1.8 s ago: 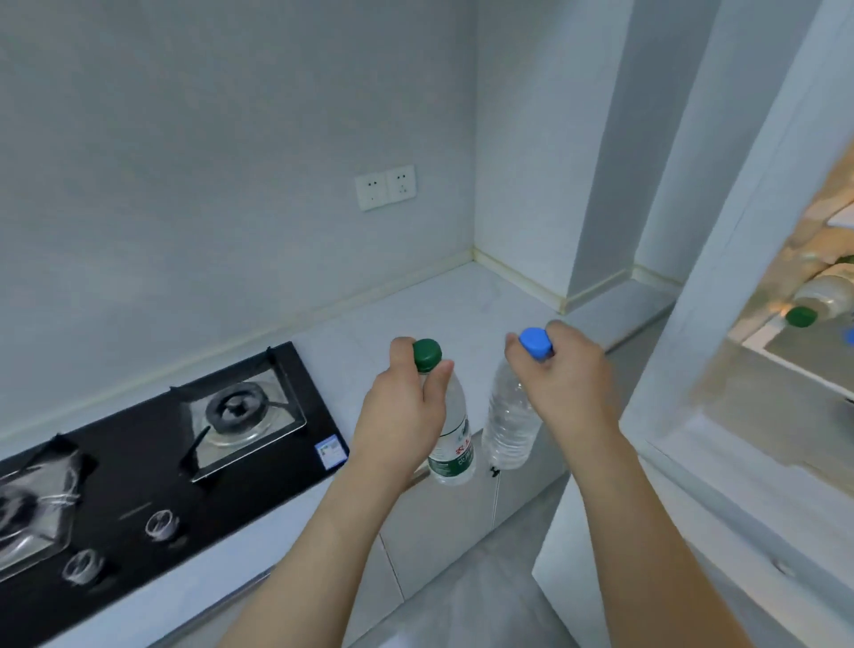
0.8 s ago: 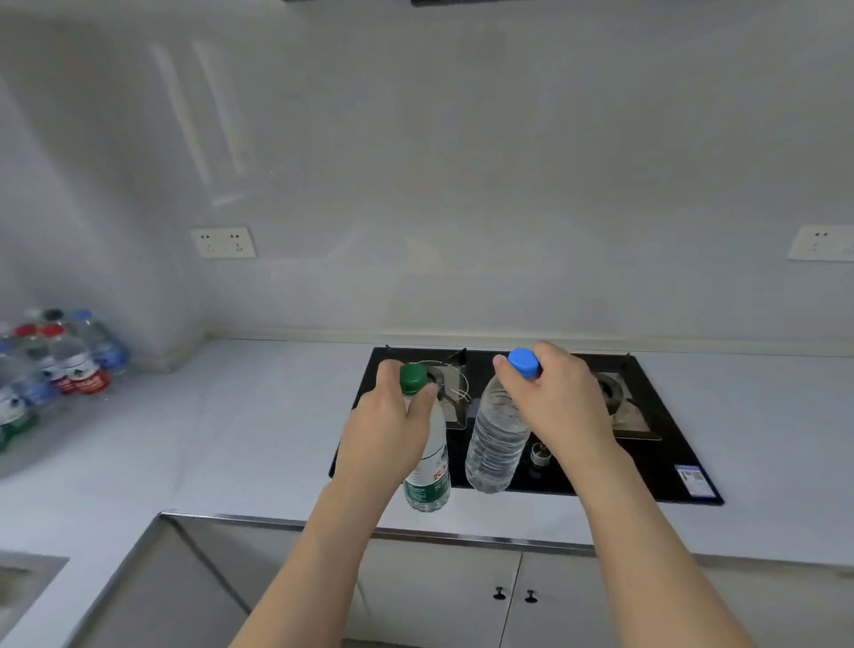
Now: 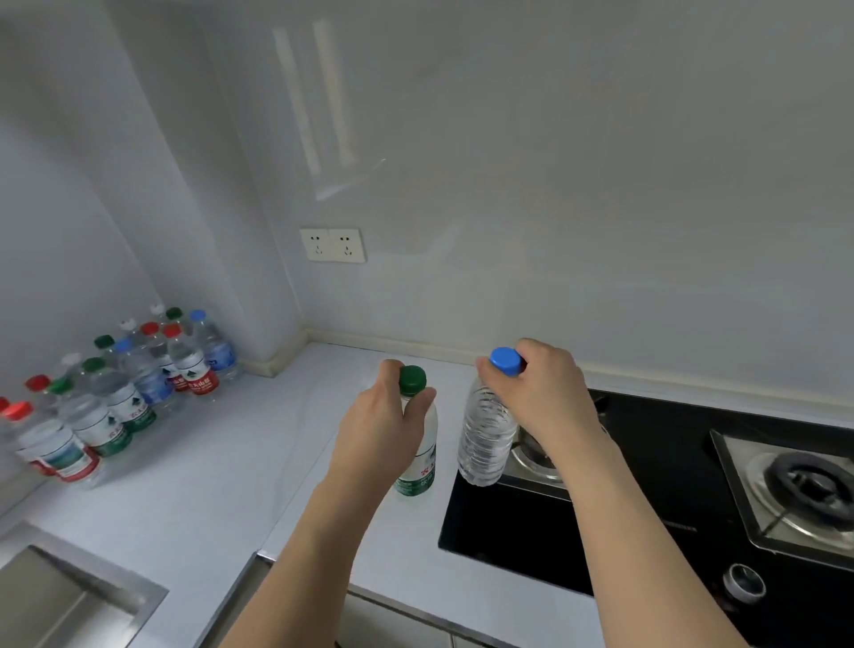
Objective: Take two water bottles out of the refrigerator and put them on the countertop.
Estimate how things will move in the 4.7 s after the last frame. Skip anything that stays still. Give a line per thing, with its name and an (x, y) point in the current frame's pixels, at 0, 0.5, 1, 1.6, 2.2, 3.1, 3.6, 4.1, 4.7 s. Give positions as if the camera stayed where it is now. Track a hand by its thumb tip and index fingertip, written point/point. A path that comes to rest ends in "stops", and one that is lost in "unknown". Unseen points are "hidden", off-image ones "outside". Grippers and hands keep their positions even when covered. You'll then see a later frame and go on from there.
green-capped water bottle with green and white label: (418, 442) (396, 394) (267, 366) (137, 367) (113, 385) (123, 380) (121, 380) (119, 377) (116, 373)
blue-capped clear bottle without label: (490, 422) (456, 391) (327, 367) (200, 360) (151, 374) (154, 370) stops
left hand: (423, 379)/(403, 374) (396, 355)/(379, 355) (278, 340)/(263, 342) (149, 351)/(134, 354) (124, 377)/(111, 377) (130, 375)/(117, 370) (130, 371)/(118, 367) (132, 350)/(121, 334) (297, 329)/(301, 309)
right hand: (481, 356)/(523, 374) (441, 336)/(475, 348) (312, 326)/(338, 330) (185, 336)/(206, 333) (141, 356)/(157, 350) (144, 354)/(148, 346) (144, 354)/(146, 345) (184, 340)/(193, 314) (327, 340)/(345, 313)

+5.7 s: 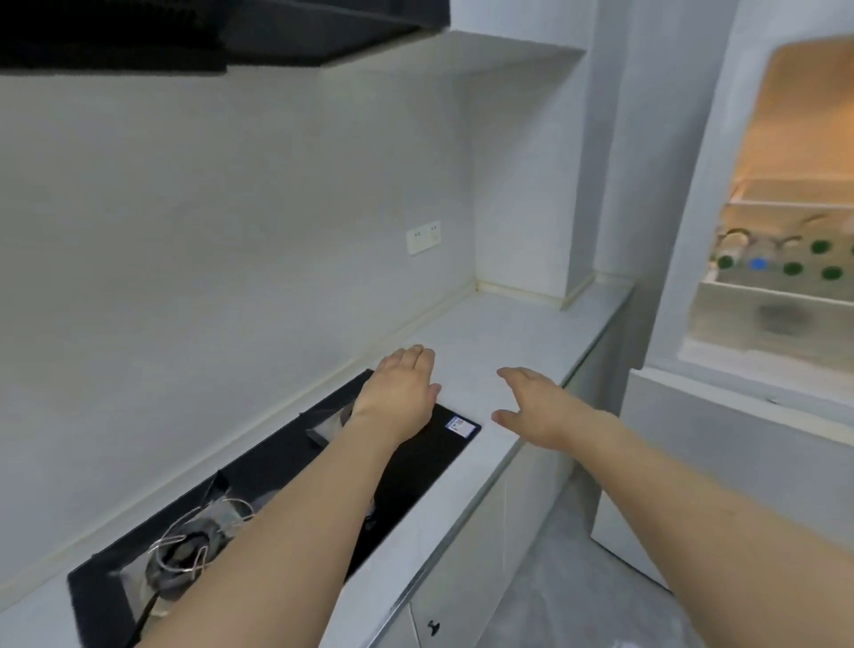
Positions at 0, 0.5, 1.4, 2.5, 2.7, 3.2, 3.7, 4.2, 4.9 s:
white-capped clear bottle with green neck band: hidden outside outside hidden hidden hidden (821, 228) (814, 229) (764, 239)
green-capped clear bottle with small logo: (821, 243) (821, 243) (821, 243) (821, 243) (821, 243) outside outside outside (848, 260)
left hand: (430, 378)/(423, 343) (570, 311)/(564, 289) (754, 266)/(755, 251) (826, 239)/(815, 237) (845, 230)/(832, 238) outside/(842, 238) (818, 225)/(824, 237) (771, 227)/(770, 236) (764, 210)/(743, 223)
right hand: (485, 409)/(494, 366) (613, 340)/(623, 308) (792, 290)/(808, 272) (851, 253)/outside outside outside outside outside (852, 220)/outside

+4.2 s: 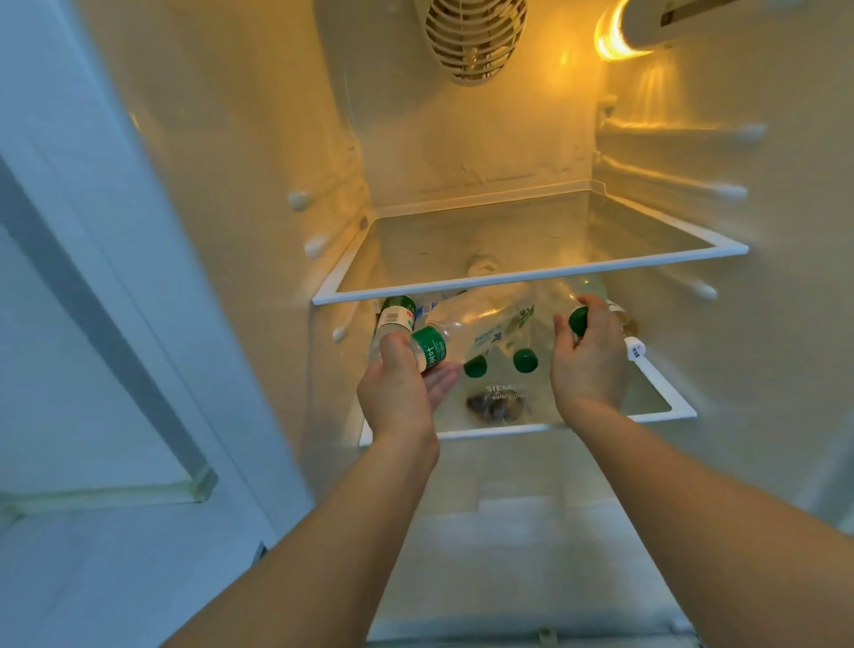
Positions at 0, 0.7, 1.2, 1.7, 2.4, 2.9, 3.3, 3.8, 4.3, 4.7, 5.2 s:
white-capped clear bottle with green neck band: (470, 325) (300, 635) hidden hidden hidden hidden hidden hidden hidden hidden hidden
green-capped clear bottle with small logo: (563, 302) (580, 522) outside hidden hidden hidden hidden hidden hidden hidden hidden
left hand: (403, 335)/(414, 341) (239, 489)/(188, 566) unknown
right hand: (561, 313)/(575, 299) (535, 379)/(566, 383) outside unknown

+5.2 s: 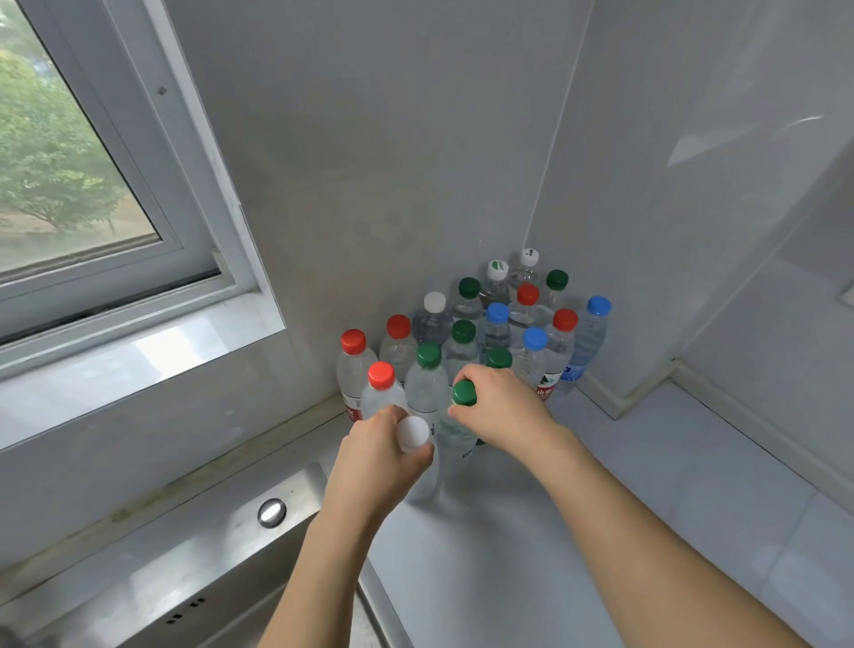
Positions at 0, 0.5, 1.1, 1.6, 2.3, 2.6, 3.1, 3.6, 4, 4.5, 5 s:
white-capped clear bottle with green neck band: (419, 465) (421, 455) (439, 470) (457, 484) hidden hidden hidden hidden hidden hidden hidden
left hand: (429, 437)/(415, 429) (425, 428)/(414, 405) (483, 412)/(462, 361) (761, 467)/(769, 400) unknown
right hand: (455, 404)/(456, 385) (450, 406)/(454, 387) (507, 422)/(521, 367) (828, 530)/outside unknown

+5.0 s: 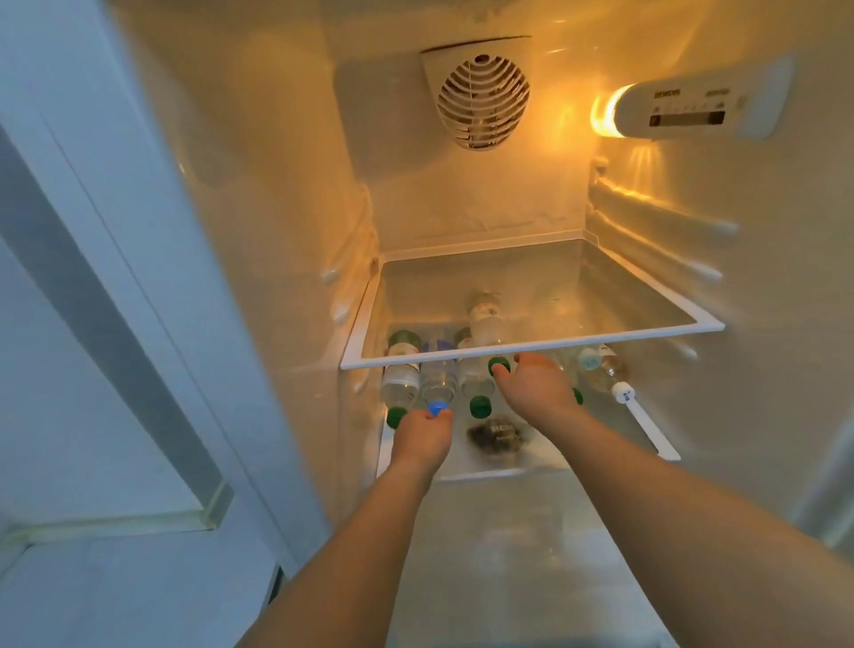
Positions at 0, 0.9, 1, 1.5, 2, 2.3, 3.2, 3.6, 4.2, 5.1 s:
blue-capped water bottle with blue label: (439, 375) (439, 369) (438, 368) (438, 378) (437, 406) (428, 423) (385, 554) outside hidden hidden
green-capped water bottle with green and white label: (488, 329) (489, 331) (488, 330) (493, 339) (508, 374) (514, 385) (501, 515) outside hidden hidden
left hand: (444, 412)/(447, 430) (445, 393)/(437, 418) (445, 393)/(436, 416) (445, 405)/(443, 429) (442, 449)/(436, 470) (438, 442)/(419, 456) (371, 458)/(348, 464) outside unknown
right hand: (501, 363)/(515, 371) (485, 361)/(503, 379) (486, 361)/(503, 380) (493, 366)/(515, 379) (506, 404)/(523, 419) (524, 401)/(540, 415) (466, 416)/(502, 444) (369, 572)/(419, 576) unknown

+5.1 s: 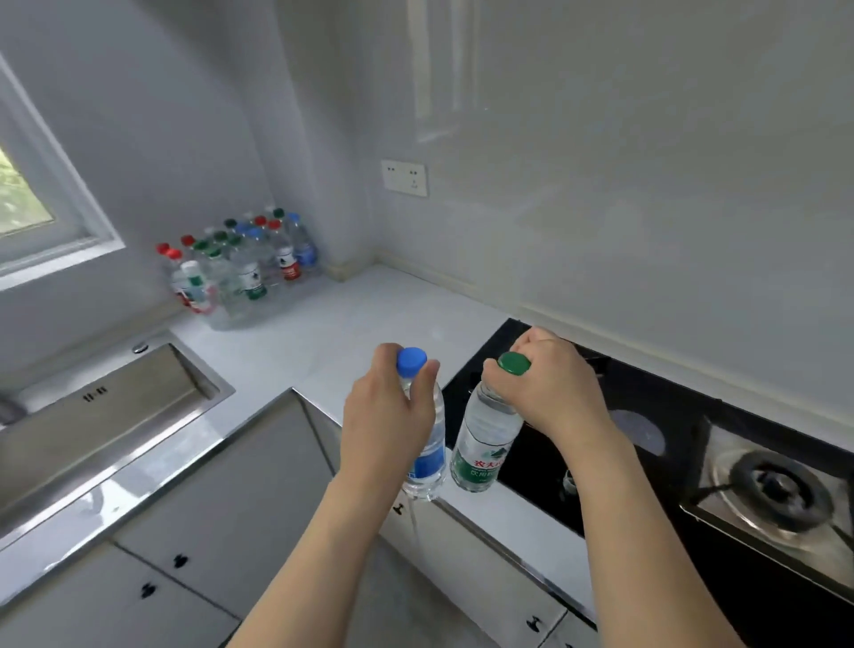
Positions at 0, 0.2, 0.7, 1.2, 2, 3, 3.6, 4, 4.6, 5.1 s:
blue-capped water bottle with blue label: (423, 432) (392, 404) (368, 327) (275, 284) (252, 256) (281, 238) (287, 243) (281, 238) stops
green-capped water bottle with green and white label: (488, 429) (459, 393) (424, 327) (326, 281) (288, 250) (300, 237) (302, 237) (297, 230) stops
left hand: (433, 360)/(411, 361) (396, 335)/(373, 339) (359, 276)/(343, 287) (277, 249)/(266, 255) (253, 238)/(245, 239) (281, 230)/(279, 231) (289, 234)/(285, 231) (278, 221)/(275, 210) (285, 221)/(288, 208) (338, 219)/(346, 204)
right hand: (491, 359)/(515, 378) (455, 332)/(482, 349) (410, 281)/(436, 288) (325, 250)/(348, 255) (288, 236)/(304, 234) (299, 227)/(307, 223) (301, 227)/(307, 225) (305, 225)/(315, 217) (313, 223)/(328, 211) (356, 230)/(377, 214)

